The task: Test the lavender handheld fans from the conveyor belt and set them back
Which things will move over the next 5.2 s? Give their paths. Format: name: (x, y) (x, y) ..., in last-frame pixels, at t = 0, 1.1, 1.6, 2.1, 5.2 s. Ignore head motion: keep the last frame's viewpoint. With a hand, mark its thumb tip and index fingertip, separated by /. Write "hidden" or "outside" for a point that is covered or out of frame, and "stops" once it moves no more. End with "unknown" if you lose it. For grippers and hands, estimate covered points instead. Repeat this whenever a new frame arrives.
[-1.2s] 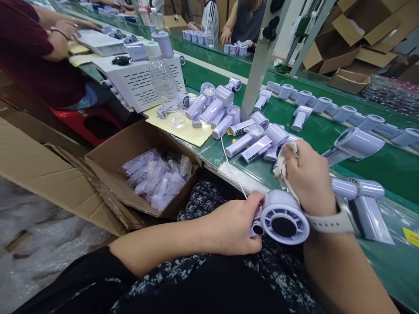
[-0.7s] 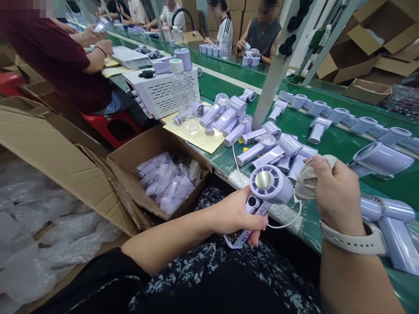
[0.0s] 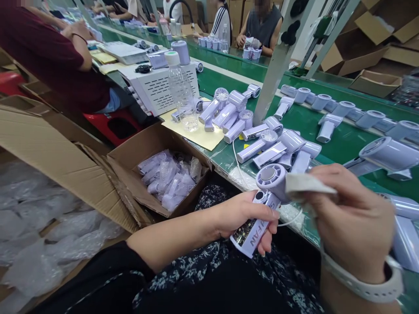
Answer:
lavender handheld fan with lettering: (262, 208) (267, 179) (266, 200) (260, 196) (234, 231)
beige wiping cloth: (308, 186) (298, 172) stops
left hand: (279, 220)/(274, 233) (269, 182)/(273, 171) (170, 123)/(170, 121) (171, 122)/(173, 122) (157, 186)/(148, 174)
right hand: (295, 174)/(293, 174) (258, 196)/(258, 176) (269, 214)/(253, 203) (262, 207)/(247, 200) (234, 261)/(221, 230)

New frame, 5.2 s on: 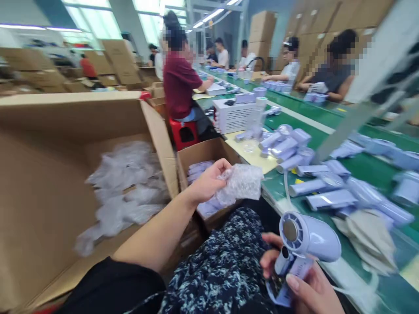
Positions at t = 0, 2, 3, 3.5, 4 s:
lavender handheld fan with lettering: (298, 253) (388, 293) hidden hidden hidden
bubble wrap bag: (241, 183) (285, 206) (338, 249) hidden hidden
lavender handheld fan: hidden (369, 163) (369, 163) (369, 163) (383, 173)
left hand: (232, 186)/(227, 175) (327, 243)/(329, 242) unknown
right hand: (302, 280)/(278, 248) (370, 307)/(369, 277) outside/(408, 306) unknown

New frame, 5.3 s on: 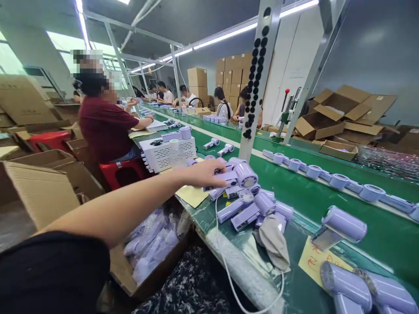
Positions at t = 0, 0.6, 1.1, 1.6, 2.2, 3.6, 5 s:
white charging cable: (239, 301) (239, 301) (239, 301) (264, 309) outside outside outside
lavender handheld fan: hidden hidden (272, 248) (230, 239) (234, 229) (223, 228) (205, 213)
lavender handheld fan: hidden hidden (299, 243) (253, 232) (253, 225) (242, 225) (222, 208)
left hand: (228, 184)/(225, 179) (227, 202)/(229, 187) (274, 283)/(294, 259) (218, 241)/(245, 246) (215, 216)/(244, 234) (205, 215)/(234, 238) (184, 210)/(216, 225)

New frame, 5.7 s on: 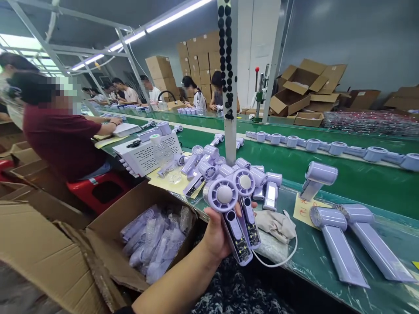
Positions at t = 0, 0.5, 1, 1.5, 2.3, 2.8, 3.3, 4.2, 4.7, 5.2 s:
lavender handheld fan: (229, 216) (264, 224) (296, 232) (289, 229) (291, 237) (290, 231) (286, 236) (279, 239) (294, 245) (288, 247)
lavender handheld fan: (247, 203) (240, 212) (233, 220) (253, 217) (241, 221) (241, 219) (241, 218) (249, 223) (247, 224) (256, 236)

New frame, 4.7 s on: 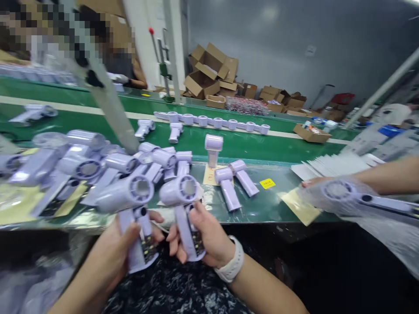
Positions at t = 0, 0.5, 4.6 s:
lavender handheld fan with lettering: (363, 197) hidden (128, 298)
bubble wrap bag: (354, 202) hidden (128, 311)
lavender handheld fan: (185, 212) (177, 218) (244, 186)
lavender handheld fan: (133, 218) (150, 223) (255, 187)
left hand: (150, 215)/(156, 217) (136, 235)/(152, 210) (97, 243)/(139, 214)
right hand: (189, 212)/(179, 210) (188, 209)/(176, 214) (182, 251)/(173, 226)

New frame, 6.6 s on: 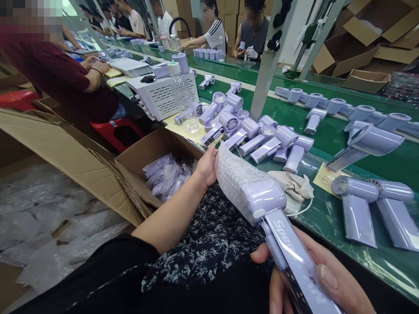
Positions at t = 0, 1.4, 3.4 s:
lavender handheld fan with lettering: (282, 235) (242, 224) (364, 123)
bubble wrap bag: (237, 181) (217, 186) hidden
left hand: (215, 142)/(226, 146) (232, 222)/(247, 203) (204, 156)/(209, 152)
right hand: (320, 270)/(257, 228) (242, 219)/(251, 197) (377, 114)/(379, 121)

